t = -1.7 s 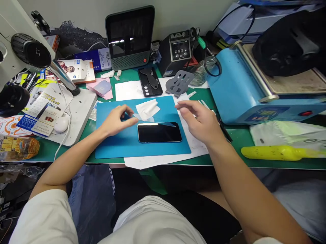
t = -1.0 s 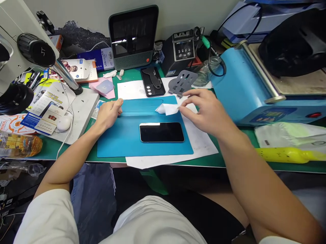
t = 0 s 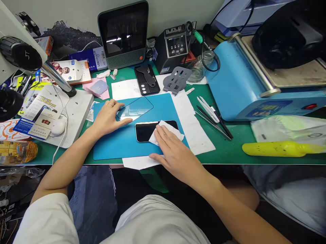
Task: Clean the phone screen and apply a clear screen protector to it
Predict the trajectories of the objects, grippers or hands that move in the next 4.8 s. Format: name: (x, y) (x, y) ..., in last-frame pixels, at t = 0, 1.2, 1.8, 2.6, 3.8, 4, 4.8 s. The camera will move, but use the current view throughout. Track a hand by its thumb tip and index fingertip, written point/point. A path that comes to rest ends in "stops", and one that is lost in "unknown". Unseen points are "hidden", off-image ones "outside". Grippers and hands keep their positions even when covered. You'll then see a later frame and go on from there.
white cleaning wipe: (166, 134) (150, 130) (151, 130) (173, 131) (149, 132) (146, 128) (159, 134)
left hand: (133, 120)/(126, 107) (133, 117)/(135, 115) (133, 118)/(135, 116) (140, 133)/(138, 122) (139, 145)/(139, 117) (138, 147)/(140, 117) (137, 148)/(141, 117)
right hand: (149, 156)/(152, 128) (134, 158)/(136, 125) (133, 161)/(135, 126) (155, 161)/(161, 129) (127, 168)/(132, 133) (126, 164)/(130, 130) (138, 166)/(144, 134)

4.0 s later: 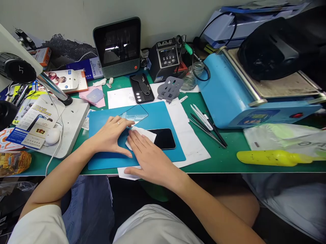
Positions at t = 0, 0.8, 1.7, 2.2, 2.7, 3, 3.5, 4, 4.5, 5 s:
white cleaning wipe: (141, 138) (154, 144) (168, 137) (167, 137) (169, 138) (167, 138) (163, 136) (168, 140) (172, 146) (174, 143)
right hand: (122, 175)/(127, 139) (134, 176)/(140, 143) (154, 160)/(159, 132) (158, 159)/(160, 134) (157, 157)/(161, 135) (156, 156)/(159, 136) (152, 159)/(153, 135) (153, 165)/(157, 136) (156, 165)/(162, 138) (160, 163)/(166, 136)

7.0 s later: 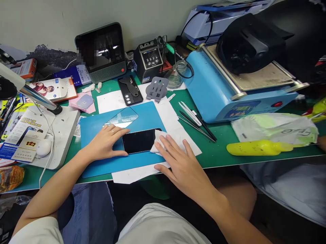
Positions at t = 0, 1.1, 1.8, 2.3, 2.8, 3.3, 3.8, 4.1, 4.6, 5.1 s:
white cleaning wipe: (160, 141) (129, 138) (162, 147) (139, 135) (133, 144) (156, 131) (159, 135) (157, 130) (163, 138) (169, 145)
left hand: (129, 156)/(130, 131) (122, 159)/(126, 121) (122, 156)/(128, 124) (128, 162)/(130, 125) (127, 160)/(130, 127) (127, 154)/(130, 127) (126, 154)/(129, 127) (127, 153)/(130, 126) (127, 155)/(129, 126) (128, 156)/(130, 127)
right hand: (153, 163)/(152, 142) (113, 170)/(120, 138) (152, 176)/(157, 146) (123, 164)/(130, 133) (124, 181)/(124, 149) (144, 159)/(149, 131) (147, 164)/(152, 135) (147, 159)/(151, 131) (151, 165)/(155, 142) (157, 167)/(159, 146)

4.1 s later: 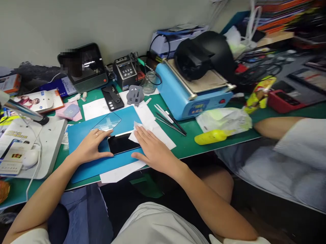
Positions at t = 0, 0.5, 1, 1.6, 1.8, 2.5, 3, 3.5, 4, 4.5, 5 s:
white cleaning wipe: (139, 132) (143, 138) (148, 144) (137, 145) (123, 147) (117, 141) (110, 142) (125, 137) (140, 145) (110, 142) (138, 141)
left hand: (114, 156)/(115, 131) (114, 157)/(114, 131) (115, 158)/(115, 132) (115, 158)/(116, 132) (115, 163)/(116, 132) (106, 164)/(113, 130) (100, 158)/(111, 129) (97, 152)/(108, 127) (103, 157)/(111, 128) (99, 157)/(110, 127) (102, 156)/(111, 129)
right hand: (131, 159)/(134, 134) (136, 164)/(139, 143) (141, 165)/(143, 146) (131, 179)/(129, 150) (115, 185)/(114, 153) (106, 172)/(111, 141) (104, 177)/(106, 147) (117, 165)/(118, 137) (137, 181)/(135, 148) (100, 177)/(106, 144) (133, 172)/(138, 139)

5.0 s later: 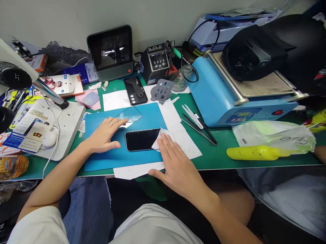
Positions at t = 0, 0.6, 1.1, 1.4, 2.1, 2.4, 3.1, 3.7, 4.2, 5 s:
clear screen protector: (126, 118) (126, 118) (126, 118) (126, 118) (126, 118) (126, 119) (129, 120) (145, 139) (144, 139) (151, 142)
white cleaning wipe: (162, 139) (132, 136) (161, 137) (147, 146) (154, 111) (154, 110) (156, 113) stops
left hand: (122, 148)/(131, 120) (120, 138)/(128, 118) (116, 134)/(121, 113) (119, 124)/(120, 114) (121, 132)/(115, 113) (120, 132)/(116, 114) (126, 133)/(121, 110) (130, 151)/(133, 130) (132, 147)/(130, 127) (136, 154)/(138, 131)
right hand: (148, 170)/(159, 136) (112, 169)/(120, 137) (152, 163)/(158, 134) (132, 182)/(137, 146) (154, 115)/(147, 115) (150, 119)/(145, 111) (139, 107)/(140, 108) (165, 141)/(158, 148) (156, 153)/(152, 130) (158, 148)/(153, 130)

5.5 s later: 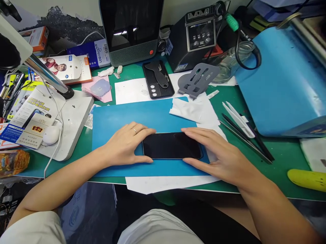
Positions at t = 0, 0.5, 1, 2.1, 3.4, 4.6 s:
left hand: (153, 163)/(158, 134) (153, 163)/(157, 134) (153, 162)/(157, 133) (153, 161)/(158, 126) stops
right hand: (184, 156)/(183, 131) (184, 155)/(181, 133) (185, 154)/(177, 138) (184, 155)/(181, 130) stops

